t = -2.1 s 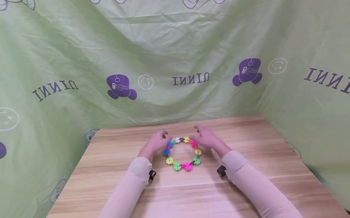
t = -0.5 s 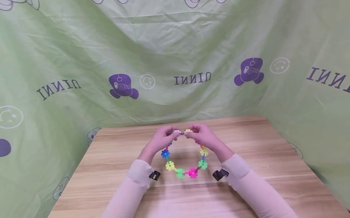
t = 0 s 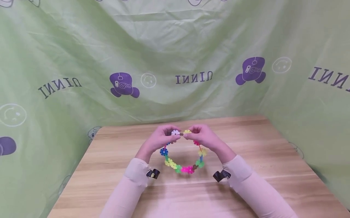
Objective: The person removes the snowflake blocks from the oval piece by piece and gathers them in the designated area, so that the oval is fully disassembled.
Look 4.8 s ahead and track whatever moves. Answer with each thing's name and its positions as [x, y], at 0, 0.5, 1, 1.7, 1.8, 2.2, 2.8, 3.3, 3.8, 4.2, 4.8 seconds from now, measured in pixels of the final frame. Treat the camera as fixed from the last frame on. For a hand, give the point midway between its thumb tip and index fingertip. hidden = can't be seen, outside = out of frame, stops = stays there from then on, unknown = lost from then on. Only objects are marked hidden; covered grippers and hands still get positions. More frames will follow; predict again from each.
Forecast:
multicolored snowflake block oval: [183, 152] [183, 149] [181, 150] [183, 148] [183, 147] [184, 145] [185, 144] [183, 144] [185, 144] stops
yellow snowflake block: [188, 133] [185, 133] [184, 134] [186, 133] [185, 132] [182, 132] [181, 131] [177, 129] [176, 132] [176, 131] [170, 126]
pink snowflake block: [197, 142] [196, 142] [194, 142] [194, 140] [193, 140] [192, 137] [191, 133] [189, 130] [189, 130] [190, 130] [192, 128]
yellow snowflake block: [203, 151] [202, 149] [200, 149] [201, 147] [201, 146] [201, 145] [200, 143] hidden hidden hidden hidden
left hand: [180, 135] [182, 137] [180, 138] [183, 138] [184, 139] [183, 138] [181, 134] [178, 132] [180, 134] [180, 133] [173, 127]

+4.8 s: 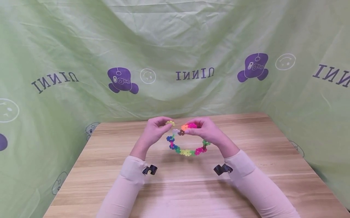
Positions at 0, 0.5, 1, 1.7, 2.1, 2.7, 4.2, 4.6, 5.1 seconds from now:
yellow snowflake block: [171, 124] [160, 128] [155, 139] [153, 141] hidden hidden hidden hidden hidden
orange snowflake block: [185, 128] [184, 128] [185, 129] [187, 129] [184, 128] [184, 128] [182, 129] [179, 126] [169, 124]
left hand: [173, 124] [162, 127] [155, 138] [153, 138] [162, 130] [177, 127] [185, 132] [183, 129] [173, 125]

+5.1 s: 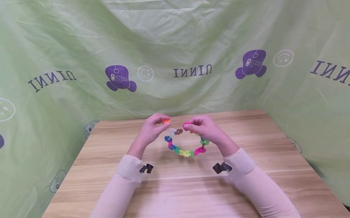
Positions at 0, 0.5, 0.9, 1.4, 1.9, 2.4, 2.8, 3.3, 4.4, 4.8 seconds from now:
orange snowflake block: [166, 122] [160, 127] [162, 135] [161, 138] stops
pink snowflake block: [187, 124] [187, 126] [186, 128] [185, 128] [185, 129] [184, 130] [184, 130] [183, 130] [178, 129] [178, 130]
orange snowflake block: hidden hidden hidden hidden hidden hidden hidden [190, 137] [186, 130] [185, 131]
left hand: [170, 122] [163, 127] [165, 137] [162, 140] [163, 129] [169, 125] [179, 133] stops

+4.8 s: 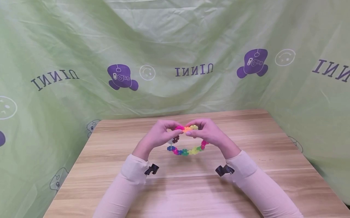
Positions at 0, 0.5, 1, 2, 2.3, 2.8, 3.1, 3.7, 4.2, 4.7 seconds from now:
pink snowflake block: [179, 128] [179, 129] [179, 128] [166, 123] [165, 130] [165, 142] stops
left hand: [183, 133] [182, 132] [181, 132] [170, 124] [168, 131] [167, 143] [165, 142] [176, 132] [186, 136] [184, 134]

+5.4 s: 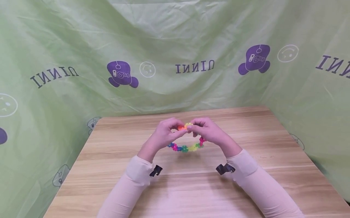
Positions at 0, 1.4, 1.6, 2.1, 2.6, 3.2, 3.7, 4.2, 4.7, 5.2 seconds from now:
orange snowflake block: [182, 128] [180, 127] [175, 126] [163, 128] [157, 138] [156, 143] stops
left hand: [186, 131] [183, 130] [180, 128] [166, 129] [159, 139] [158, 145] [163, 135] [177, 131] [183, 132] [185, 134]

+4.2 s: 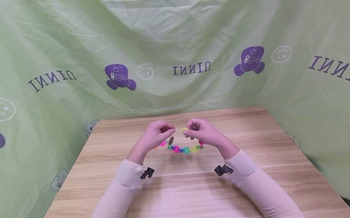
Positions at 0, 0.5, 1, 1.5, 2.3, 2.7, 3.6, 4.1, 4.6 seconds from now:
yellow snowflake block: [185, 130] [184, 132] [184, 131] [180, 126] [180, 129] [179, 128] [156, 128] [148, 140] [147, 145]
left hand: [175, 131] [181, 133] [183, 135] [181, 129] [182, 132] [181, 132] [157, 128] [149, 139] [147, 144]

